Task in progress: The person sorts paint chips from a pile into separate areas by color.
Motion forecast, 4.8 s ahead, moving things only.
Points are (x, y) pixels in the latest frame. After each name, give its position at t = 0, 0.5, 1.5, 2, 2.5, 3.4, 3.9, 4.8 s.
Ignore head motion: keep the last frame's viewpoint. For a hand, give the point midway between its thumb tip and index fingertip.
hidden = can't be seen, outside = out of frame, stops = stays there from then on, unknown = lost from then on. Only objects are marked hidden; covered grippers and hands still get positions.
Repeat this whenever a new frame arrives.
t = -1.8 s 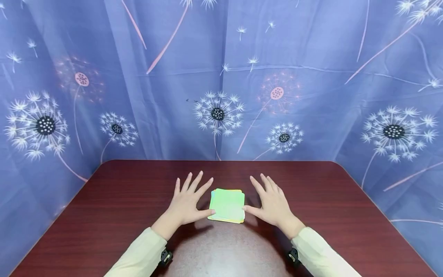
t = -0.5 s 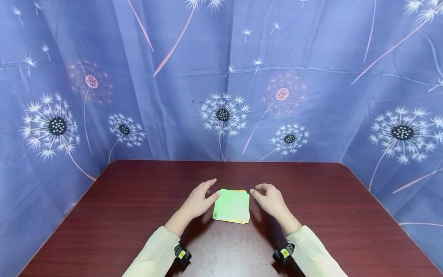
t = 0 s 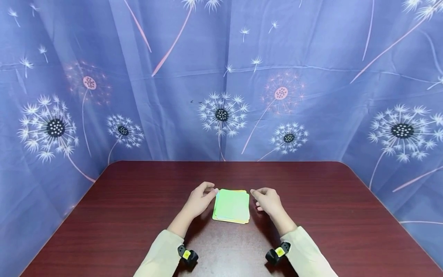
green paint chip: (231, 205) (231, 205) (233, 204) (234, 202) (233, 200) (228, 197) (220, 194) (203, 189)
left hand: (218, 188) (221, 190) (222, 192) (222, 190) (220, 192) (215, 193) (207, 191) (190, 184)
right hand: (255, 193) (252, 195) (251, 193) (253, 193) (252, 196) (247, 195) (238, 193) (221, 189)

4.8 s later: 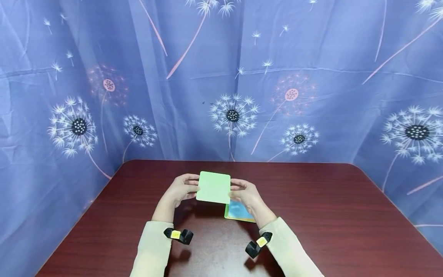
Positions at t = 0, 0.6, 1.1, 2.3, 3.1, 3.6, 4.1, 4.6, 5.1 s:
green paint chip: (214, 187) (202, 188) (197, 189) (195, 196) stops
left hand: (202, 183) (191, 185) (186, 186) (183, 195) (185, 183) (194, 184) (208, 188) (219, 189) (225, 190)
right hand: (232, 188) (220, 188) (215, 190) (210, 195) (216, 188) (222, 185) (230, 186) (239, 186) (250, 187)

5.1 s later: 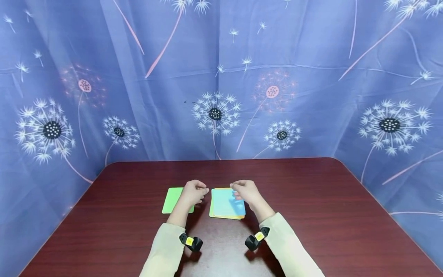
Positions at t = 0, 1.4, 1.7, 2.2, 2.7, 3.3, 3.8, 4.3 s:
left hand: (209, 189) (216, 195) (217, 195) (215, 192) (216, 193) (215, 190) (216, 190) (223, 191)
right hand: (234, 185) (243, 190) (243, 190) (243, 189) (244, 187) (244, 188) (243, 188) (250, 185)

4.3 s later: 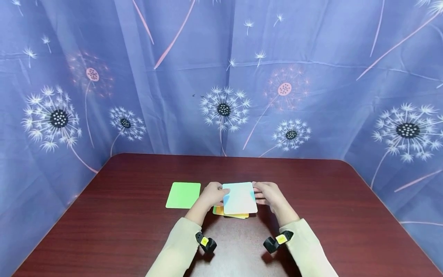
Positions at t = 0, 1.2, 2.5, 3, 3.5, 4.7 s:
light blue paint chip: (239, 198) (272, 200) (287, 199) (280, 204) stops
left hand: (229, 189) (254, 192) (266, 190) (266, 188) (257, 183) (227, 185)
right hand: (256, 185) (283, 187) (294, 189) (294, 188) (282, 186) (251, 190)

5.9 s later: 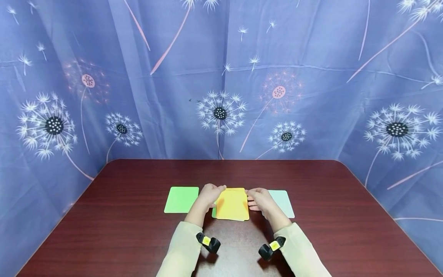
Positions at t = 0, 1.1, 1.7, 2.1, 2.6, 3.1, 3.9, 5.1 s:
orange paint chip: (233, 204) (232, 204) (232, 200) (232, 190) (229, 175) (229, 170) (227, 174) (228, 175)
left hand: (225, 189) (224, 188) (223, 184) (223, 175) (222, 163) (220, 159) (221, 164) (219, 171)
right hand: (249, 193) (250, 193) (249, 188) (247, 178) (244, 164) (244, 159) (241, 165) (246, 173)

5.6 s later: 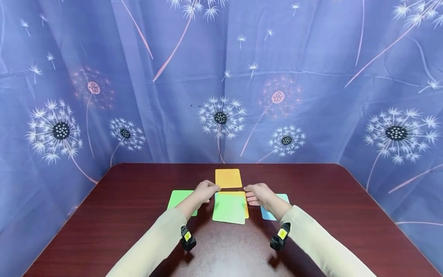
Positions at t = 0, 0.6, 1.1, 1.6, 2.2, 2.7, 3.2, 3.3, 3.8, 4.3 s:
green paint chip: (229, 209) (229, 209) (229, 208) (231, 209) (231, 210) (230, 208) (215, 200) (211, 198) (194, 193) (184, 196)
left hand: (221, 189) (221, 202) (220, 202) (219, 202) (218, 202) (216, 201) (202, 193) (199, 191) (182, 185) (176, 188)
right hand: (248, 190) (248, 202) (248, 203) (247, 203) (247, 205) (245, 205) (231, 193) (228, 192) (211, 187) (200, 192)

